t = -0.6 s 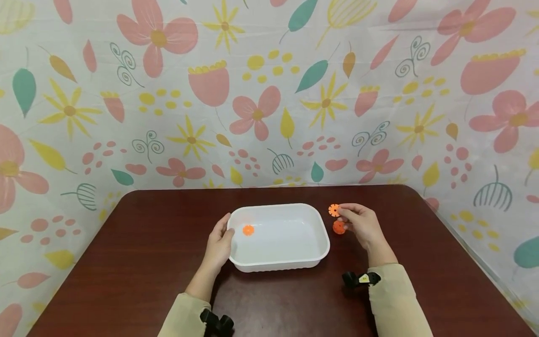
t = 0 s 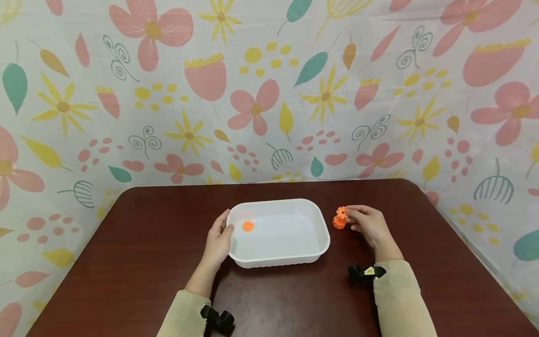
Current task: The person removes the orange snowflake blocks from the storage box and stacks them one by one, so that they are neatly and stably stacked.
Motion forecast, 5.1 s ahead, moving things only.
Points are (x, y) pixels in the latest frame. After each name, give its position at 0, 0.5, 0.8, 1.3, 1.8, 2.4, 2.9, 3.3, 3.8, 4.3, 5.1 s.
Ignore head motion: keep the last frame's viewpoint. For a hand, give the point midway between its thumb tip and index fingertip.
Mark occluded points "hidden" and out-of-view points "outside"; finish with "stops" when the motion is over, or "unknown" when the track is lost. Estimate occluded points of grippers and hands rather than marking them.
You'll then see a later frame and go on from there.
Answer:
right hand: (353, 208) (352, 213) (353, 215) (355, 215) (356, 209) (343, 202) (328, 203) (314, 203) (289, 210) (269, 213) (262, 221)

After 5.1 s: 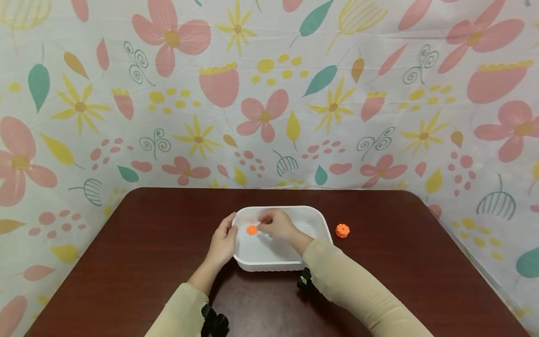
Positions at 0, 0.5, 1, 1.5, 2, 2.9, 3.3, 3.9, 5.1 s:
orange snowflake block: (252, 229) (252, 230) (253, 236) (253, 237) (253, 241) (260, 233) (269, 227) (284, 224) (330, 214)
right hand: (267, 225) (262, 233) (262, 236) (262, 237) (264, 240) (271, 231) (280, 225) (294, 222) (342, 211)

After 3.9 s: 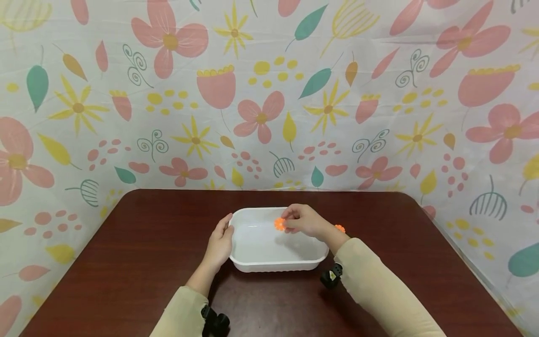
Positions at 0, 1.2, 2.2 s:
orange snowflake block: (280, 224) (326, 214) (338, 226)
right hand: (291, 222) (338, 212) (350, 222)

